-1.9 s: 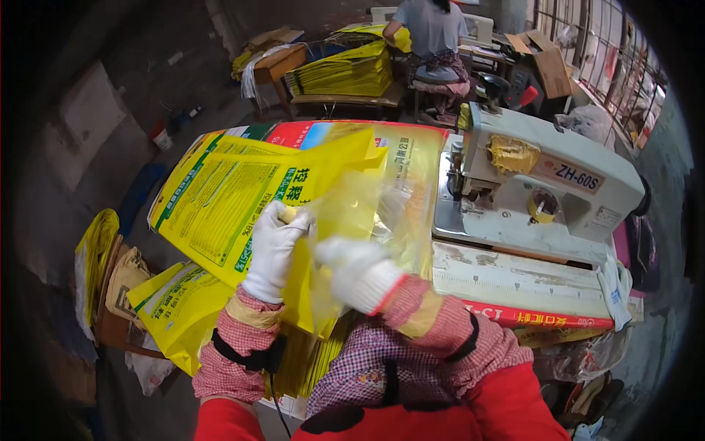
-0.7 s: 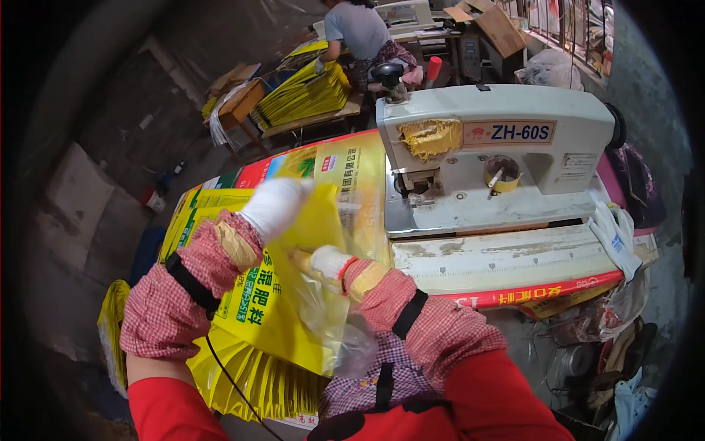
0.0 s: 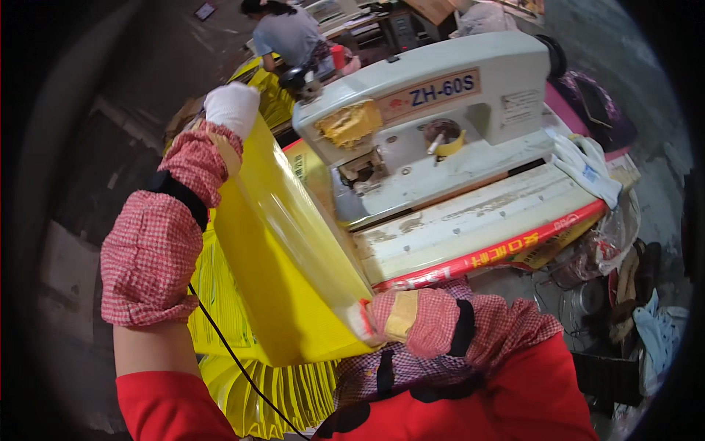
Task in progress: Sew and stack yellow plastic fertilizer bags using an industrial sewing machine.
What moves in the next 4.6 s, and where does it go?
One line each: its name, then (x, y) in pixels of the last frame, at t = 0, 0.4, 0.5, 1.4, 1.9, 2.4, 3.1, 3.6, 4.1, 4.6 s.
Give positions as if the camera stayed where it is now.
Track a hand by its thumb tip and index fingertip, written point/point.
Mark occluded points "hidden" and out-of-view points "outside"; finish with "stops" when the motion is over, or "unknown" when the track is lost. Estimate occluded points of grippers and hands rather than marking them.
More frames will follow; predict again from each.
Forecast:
yellow plastic fertilizer bag with clear liner: (259, 281) (266, 277) (267, 278) (291, 308) (300, 300) (295, 300) (274, 243) (288, 192) (300, 181) (278, 220)
left hand: (240, 103)/(237, 101) (272, 104)/(266, 107) (276, 107)/(269, 110) (311, 167)/(312, 165) (331, 171)/(336, 166) (321, 188)/(327, 184) (298, 152)/(304, 142) (350, 269)/(382, 227) (355, 263)/(361, 262) (310, 354)/(305, 342)
right hand: (338, 311)/(334, 303) (372, 241)/(383, 213) (369, 243)/(381, 210) (339, 277)/(348, 277) (389, 287)/(393, 277) (399, 301)/(399, 289) (351, 216)/(354, 210) (351, 211)/(349, 205) (347, 213)/(346, 208) (351, 226)/(350, 220)

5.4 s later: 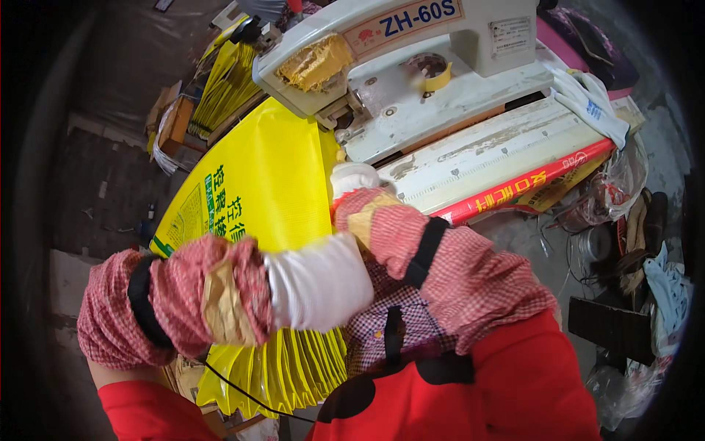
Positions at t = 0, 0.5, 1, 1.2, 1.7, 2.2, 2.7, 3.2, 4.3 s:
yellow plastic fertilizer bag with clear liner: (248, 193) (244, 177) (246, 191) (257, 169) (254, 170) (247, 166) (217, 113) (151, 123) (218, 236)
left hand: (341, 300)/(332, 287) (225, 257)/(218, 253) (291, 325)/(274, 320) (327, 285)/(316, 268) (353, 285)/(354, 273) (331, 284)/(332, 277) (305, 144)/(307, 142) (152, 201)/(154, 195) (233, 283)/(216, 267)
right hand: (340, 199)/(352, 181) (324, 223)/(316, 223) (319, 214)/(301, 221) (364, 193)/(348, 199) (332, 168)/(321, 171) (343, 170)/(346, 175) (315, 178)/(314, 150) (268, 210)/(268, 203) (331, 218)/(313, 214)

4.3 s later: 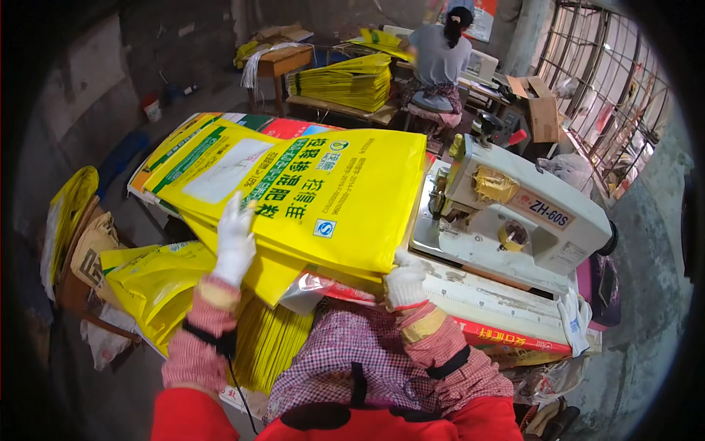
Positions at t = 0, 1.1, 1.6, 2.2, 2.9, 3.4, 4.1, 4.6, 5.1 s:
yellow plastic fertilizer bag with clear liner: (292, 187) (242, 205) (229, 218) (260, 234) (206, 183) (121, 272) (143, 254) (149, 259) (143, 285)
yellow plastic fertilizer bag with clear liner: (259, 265) (259, 265) (259, 265) (259, 265) (259, 265) (259, 265) (259, 265) (259, 265) (246, 192)
left hand: (255, 230)/(257, 204) (245, 310)/(261, 301) (250, 353)/(260, 340) (253, 354)/(262, 343) (153, 176)/(162, 177) (166, 357)/(171, 352) (212, 370)/(209, 350) (206, 364)/(206, 345) (206, 356)/(206, 343)
right hand: (388, 263)/(378, 249) (327, 277)/(319, 264) (318, 273)/(307, 257) (398, 273)/(397, 248) (322, 191)/(323, 197) (225, 265)/(238, 257) (262, 278)/(268, 271) (288, 303)/(279, 291) (344, 256)/(337, 249)

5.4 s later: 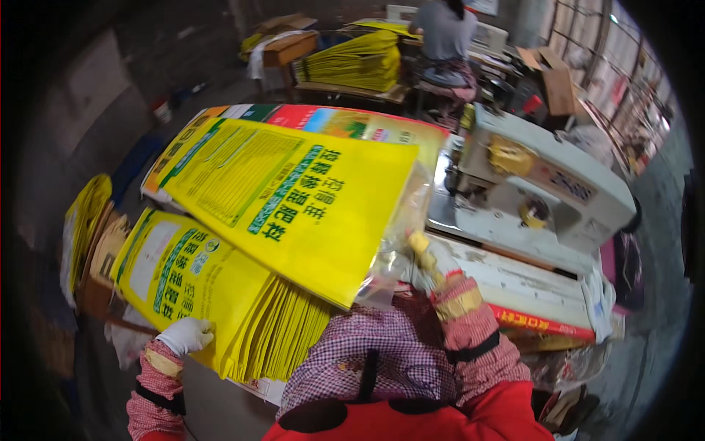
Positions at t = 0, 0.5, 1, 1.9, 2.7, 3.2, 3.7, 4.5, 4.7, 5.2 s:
yellow plastic fertilizer bag with clear liner: (281, 198) (295, 198) (288, 197) (286, 210) (285, 238) (277, 222) (292, 216) (306, 214) (308, 216) (304, 257)
left hand: (212, 335)/(212, 330) (271, 296)/(268, 288) (378, 251)/(370, 258) (292, 164)/(285, 166) (404, 207)/(429, 188) (370, 123)/(389, 108) (453, 73)/(454, 67) (451, 96)/(441, 92) (449, 94)/(442, 91) (421, 146)/(423, 142)
right hand: (410, 236)/(399, 233) (396, 261)/(398, 266) (364, 272)/(381, 265) (375, 223)/(372, 219) (336, 207)/(336, 185) (319, 230)/(315, 228) (377, 328)/(378, 323) (448, 262)/(462, 238) (429, 261)/(429, 254) (400, 256)/(395, 246)

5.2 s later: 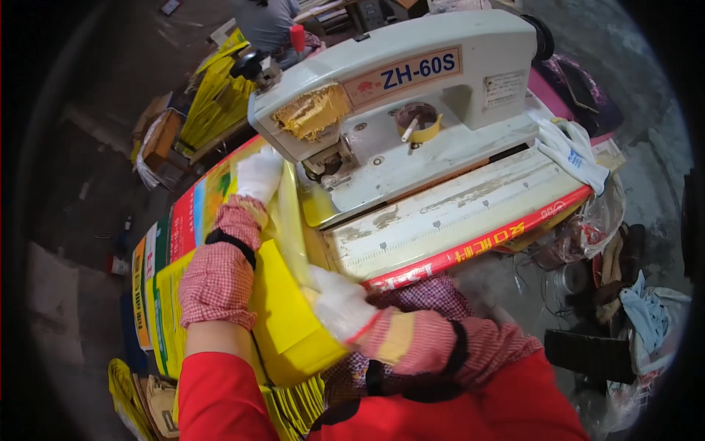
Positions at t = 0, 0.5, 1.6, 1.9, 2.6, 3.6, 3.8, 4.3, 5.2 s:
yellow plastic fertilizer bag with clear liner: (270, 314) (270, 313) (251, 244) (232, 217) (250, 198) (232, 241) (221, 223) (220, 252) (223, 212)
left hand: (264, 160)/(265, 154) (294, 167)/(298, 165) (259, 134)/(267, 124) (308, 242)/(321, 224) (340, 280)/(330, 270) (301, 361)/(298, 357) (281, 318)/(276, 308) (288, 348)/(281, 343) (310, 307)/(320, 298)
right hand: (298, 286)/(295, 276) (371, 288)/(370, 272) (327, 213)/(332, 210) (323, 204)/(327, 202) (322, 221)/(321, 213) (331, 237)/(340, 226) (315, 246)/(321, 239) (278, 256)/(277, 246) (313, 212)/(299, 211)

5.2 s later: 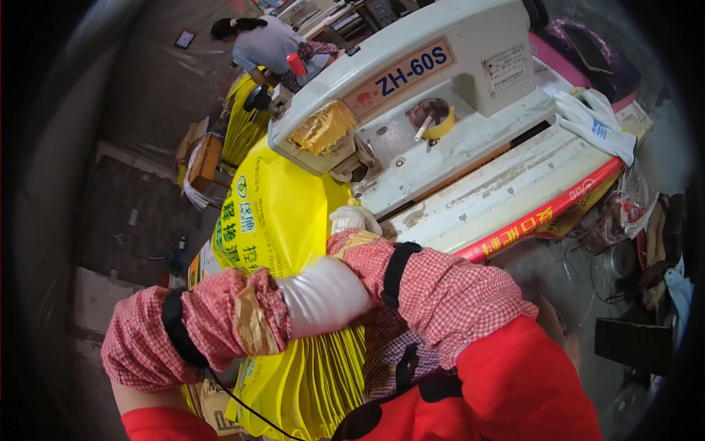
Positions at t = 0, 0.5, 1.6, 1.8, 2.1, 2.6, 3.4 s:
yellow plastic fertilizer bag with clear liner: (270, 220) (283, 191) (223, 195) (219, 240) (253, 235) (257, 293) (265, 307)
left hand: (348, 300)/(359, 293) (297, 244)/(303, 237) (177, 252)/(177, 251) (228, 285)/(200, 253) (263, 289)/(254, 268) (232, 308)/(229, 300) (254, 233)/(260, 231)
right hand: (355, 214)/(342, 213) (334, 256)/(336, 251) (301, 250)/(303, 245) (284, 257)/(291, 246) (343, 231)/(339, 226) (314, 300)/(302, 293) (318, 250)/(315, 244)

